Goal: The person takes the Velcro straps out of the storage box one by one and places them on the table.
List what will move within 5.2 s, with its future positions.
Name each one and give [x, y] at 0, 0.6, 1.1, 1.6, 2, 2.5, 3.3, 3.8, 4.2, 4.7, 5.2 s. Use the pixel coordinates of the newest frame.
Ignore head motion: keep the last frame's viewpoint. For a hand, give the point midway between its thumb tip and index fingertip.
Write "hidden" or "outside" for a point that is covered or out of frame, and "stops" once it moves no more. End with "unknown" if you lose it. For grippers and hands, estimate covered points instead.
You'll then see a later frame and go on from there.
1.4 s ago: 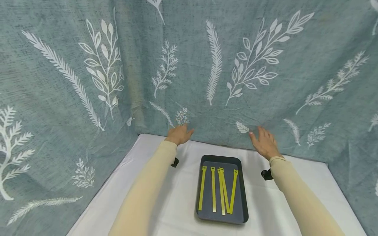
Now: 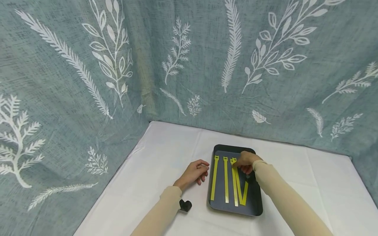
yellow Velcro strap: [238, 181] [240, 180] [250, 177] [243, 172] [240, 172] hidden hidden hidden hidden hidden [259, 152]
yellow Velcro strap: [234, 183] [234, 183] [235, 177] [236, 181] [236, 181] [237, 177] [229, 170] [226, 174] stops
left hand: [202, 165] [201, 164] [201, 165] [201, 165] [201, 163] [205, 173] stops
right hand: [227, 165] [229, 164] [230, 158] [230, 165] [230, 163] [229, 156] [233, 157] [230, 158] [230, 159] [231, 150] [233, 133]

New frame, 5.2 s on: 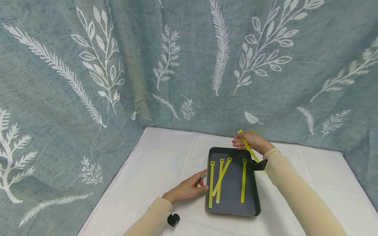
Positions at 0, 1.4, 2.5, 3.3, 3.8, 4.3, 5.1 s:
yellow Velcro strap: [252, 153] [286, 147] [279, 171] [270, 180] [268, 178] [271, 177] [272, 176]
right hand: [227, 135] [266, 122] [260, 146] [258, 157] [256, 156] [257, 157] [248, 145]

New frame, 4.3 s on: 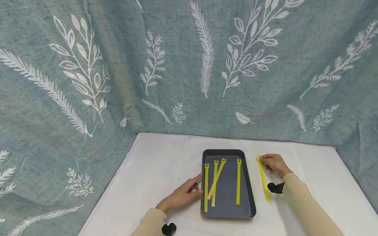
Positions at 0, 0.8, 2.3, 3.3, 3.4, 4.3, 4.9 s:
left hand: [195, 179] [195, 180] [195, 184] [201, 179] [203, 179] stops
right hand: [251, 158] [241, 146] [213, 170] [213, 169] [213, 169] [214, 169] [214, 165]

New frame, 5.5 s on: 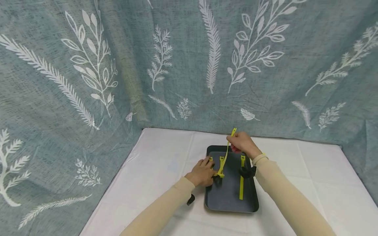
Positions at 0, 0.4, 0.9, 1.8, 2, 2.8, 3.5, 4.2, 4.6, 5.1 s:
yellow Velcro strap: [227, 152] [224, 153] [224, 160] [214, 157] [215, 160] [225, 140] [246, 132] [268, 134] [278, 142] [283, 151]
yellow Velcro strap: [215, 173] [217, 176] [222, 178] [218, 177] [216, 178] stops
yellow Velcro strap: [221, 168] [222, 174] [222, 179] [219, 179] stops
left hand: [207, 174] [209, 170] [210, 172] [208, 173] [208, 179] [205, 173] [199, 173] stops
right hand: [220, 141] [218, 144] [217, 150] [208, 149] [209, 150] [217, 130] [235, 119] [255, 121] [264, 128] [268, 137]

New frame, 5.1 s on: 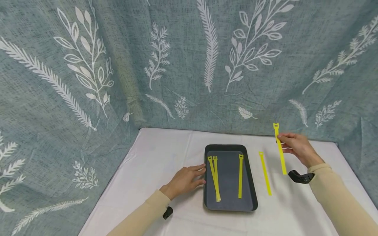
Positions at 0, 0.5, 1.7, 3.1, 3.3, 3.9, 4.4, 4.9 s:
yellow Velcro strap: [281, 149] [280, 158] [275, 171] stops
right hand: [266, 135] [266, 144] [263, 159] [210, 170] [208, 177] [206, 179] [208, 178] [209, 174]

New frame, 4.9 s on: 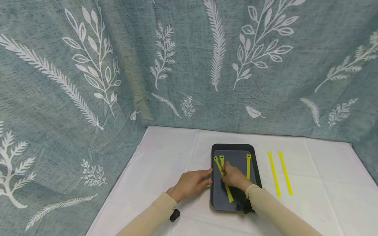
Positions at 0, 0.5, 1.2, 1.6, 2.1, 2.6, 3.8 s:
yellow Velcro strap: [226, 180] [224, 182] [219, 181] [221, 180] [221, 184] [218, 185] hidden
right hand: [215, 174] [213, 181] [212, 178] [212, 173] [209, 179] [208, 176] [215, 176]

